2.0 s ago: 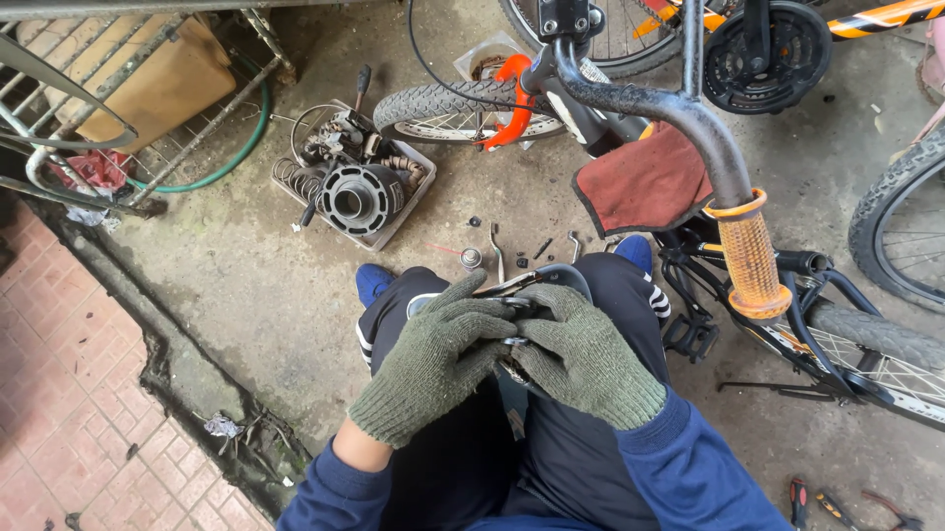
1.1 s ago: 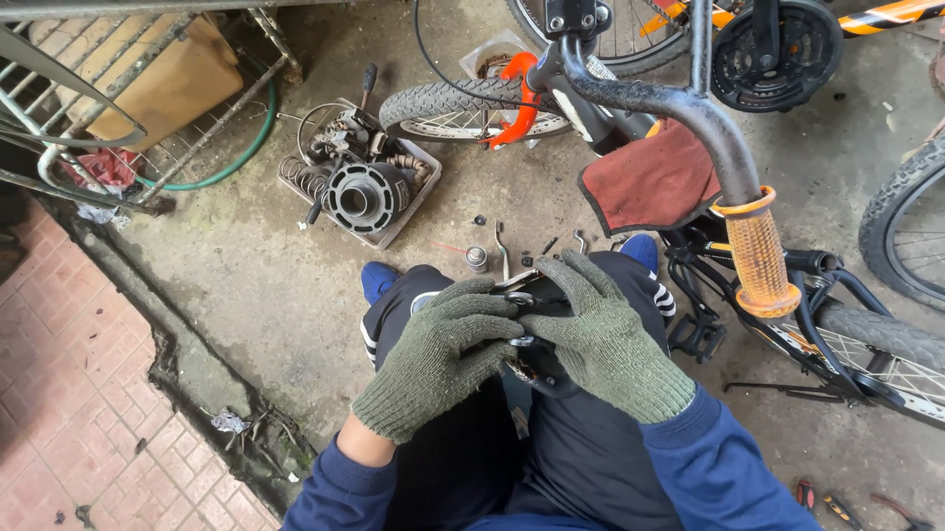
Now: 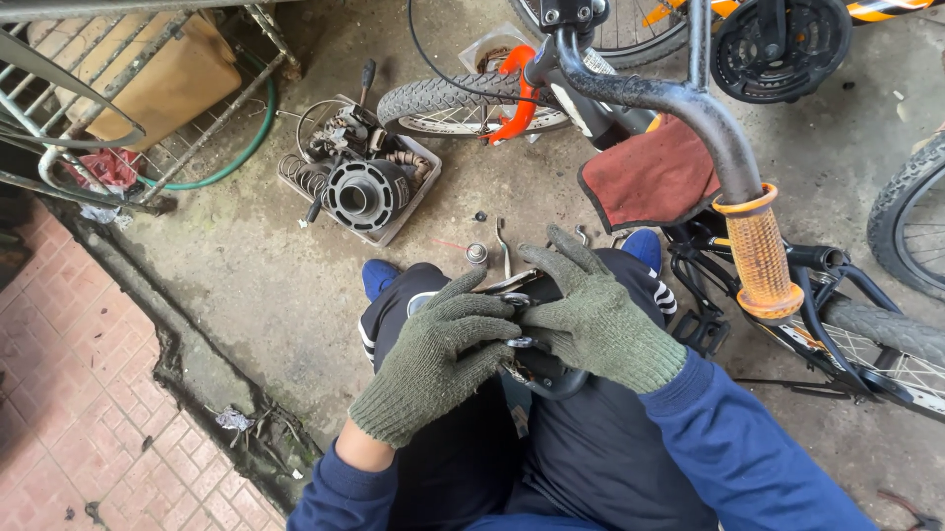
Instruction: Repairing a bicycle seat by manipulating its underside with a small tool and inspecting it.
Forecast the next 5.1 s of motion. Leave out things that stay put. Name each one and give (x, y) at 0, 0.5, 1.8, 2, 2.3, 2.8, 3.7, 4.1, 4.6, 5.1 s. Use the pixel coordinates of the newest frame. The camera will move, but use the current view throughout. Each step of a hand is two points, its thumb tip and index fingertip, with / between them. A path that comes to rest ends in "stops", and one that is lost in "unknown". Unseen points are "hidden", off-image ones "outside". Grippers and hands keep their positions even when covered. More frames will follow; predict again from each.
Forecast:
black metal seat clamp: hidden hidden (590, 321) (570, 318) (552, 321) (554, 324) (544, 315) (537, 309) stops
left hand: (510, 359)/(516, 337) (509, 355)/(514, 335) (510, 354)/(515, 331) (518, 348)/(521, 327) (516, 346)/(519, 325) (517, 343)/(521, 320) (511, 341)/(518, 315) (514, 335)/(519, 309) (522, 332)/(506, 266) (498, 338)/(508, 277)
right hand: (540, 340)/(532, 322) (565, 349)/(558, 327) (584, 358)/(581, 295) (556, 332)/(571, 289) (549, 338)/(555, 301) (547, 353)/(547, 304) (546, 341)/(544, 291) (540, 335)/(533, 288) (541, 338)/(536, 290) (547, 333)/(544, 287)

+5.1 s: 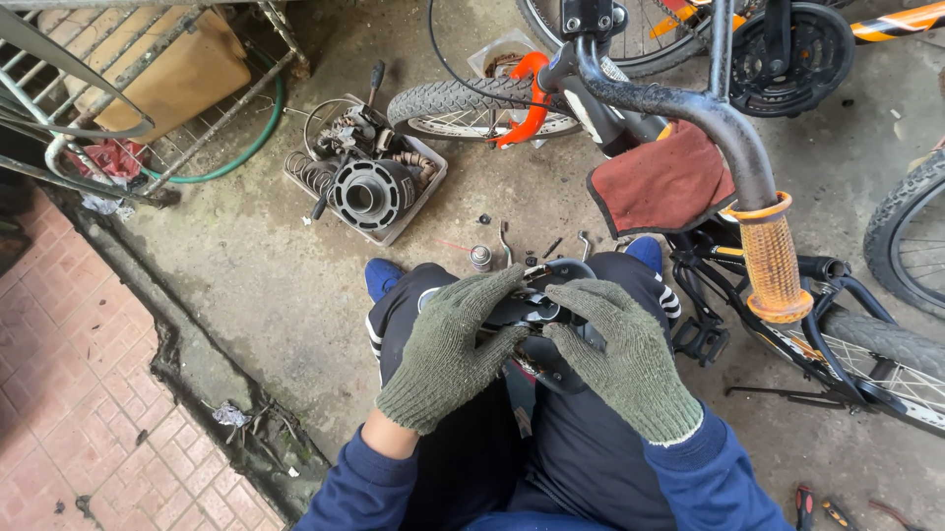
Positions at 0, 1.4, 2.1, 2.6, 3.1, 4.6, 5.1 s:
black metal seat clamp: (542, 311) (527, 309) (524, 314) (532, 306) (527, 314) (516, 311) (519, 311)
left hand: (507, 338)/(518, 278) (533, 327)/(531, 277) (537, 325)/(532, 276) (532, 328)/(530, 279) (530, 332)/(534, 279) (507, 337)/(513, 286) (502, 342)/(498, 279)
right hand: (553, 335)/(552, 289) (543, 327)/(539, 288) (555, 335)/(535, 310) (533, 336)/(541, 277) (539, 321)/(530, 292) (504, 331)/(520, 279) (508, 335)/(519, 276)

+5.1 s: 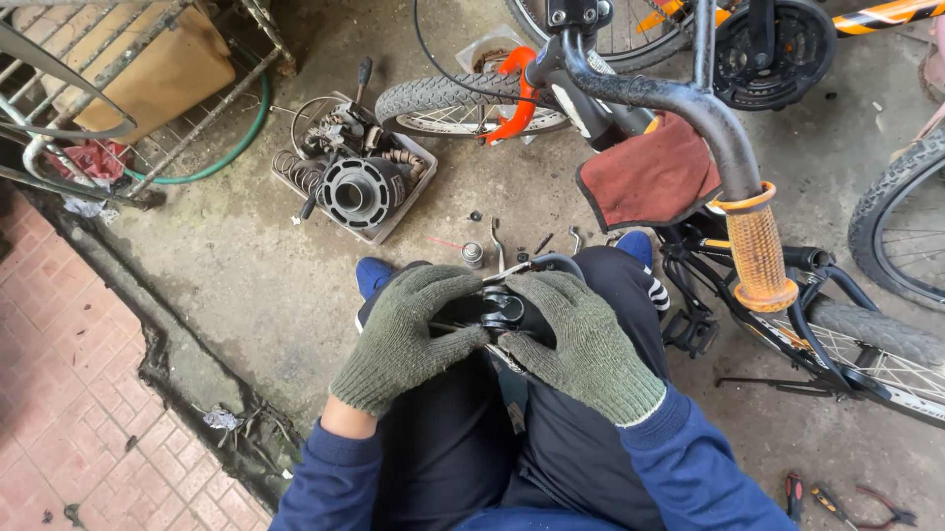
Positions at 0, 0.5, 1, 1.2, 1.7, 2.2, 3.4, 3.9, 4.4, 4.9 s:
white and black bicycle seat: (490, 313) (493, 312) (506, 301) (493, 317) (490, 327) (496, 340) (493, 346) (493, 346) (493, 350) (491, 337)
black metal seat clamp: (505, 310) (508, 310) (535, 283) (521, 288) (515, 303) (528, 330) (529, 340) (529, 340) (531, 349) (522, 320)
left hand: (489, 342)/(483, 278) (466, 308)/(447, 258) (441, 279)/(447, 243) (483, 271)/(479, 241) (481, 272)/(481, 266) (497, 289)/(503, 276) (506, 296)/(520, 287) (504, 297)/(515, 289) (508, 304)/(521, 293) (483, 283)/(497, 274)
right hand: (495, 334)/(504, 275) (505, 338)/(512, 277) (535, 302)/(557, 258) (518, 321)/(535, 271) (512, 313)/(527, 274) (506, 358)/(513, 296) (518, 367)/(515, 310) (521, 359)/(515, 305) (527, 376)/(517, 319) (539, 364)/(525, 288)

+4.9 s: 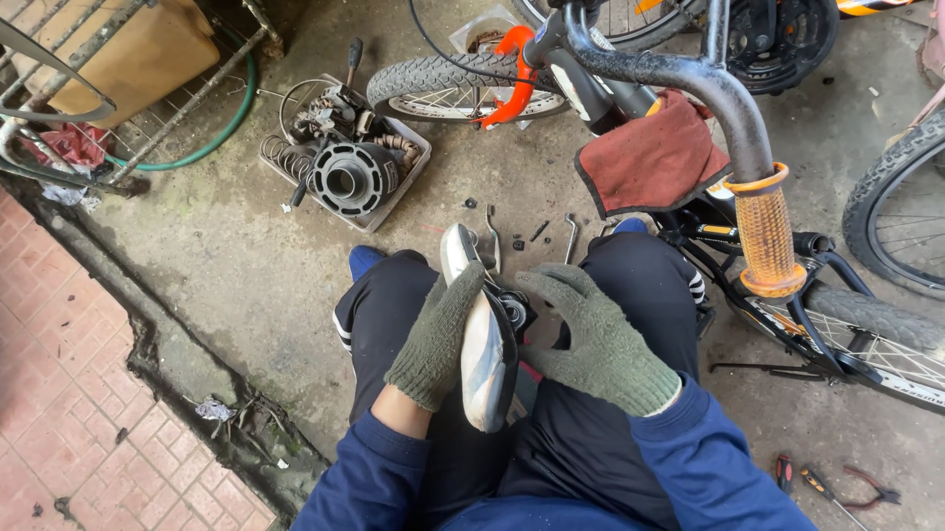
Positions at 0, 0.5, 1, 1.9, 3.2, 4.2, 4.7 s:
white and black bicycle seat: (484, 329) (490, 336) (489, 336) (489, 322) (494, 324) (507, 313) (491, 320)
black metal seat clamp: (515, 311) (523, 324) (524, 327) (520, 307) (515, 292) (537, 306) (507, 314)
left hand: (476, 274)/(490, 265) (491, 283)/(501, 270) (491, 283)/(505, 270) (473, 269)/(484, 254) (484, 278)/(474, 254) (434, 265)/(413, 230) (414, 188)/(403, 164)
right hand: (532, 356)/(519, 279) (486, 359)/(493, 286) (479, 341)/(493, 297) (514, 334)/(501, 278) (503, 310)/(511, 246) (520, 330)/(519, 267) (501, 328)/(489, 280)

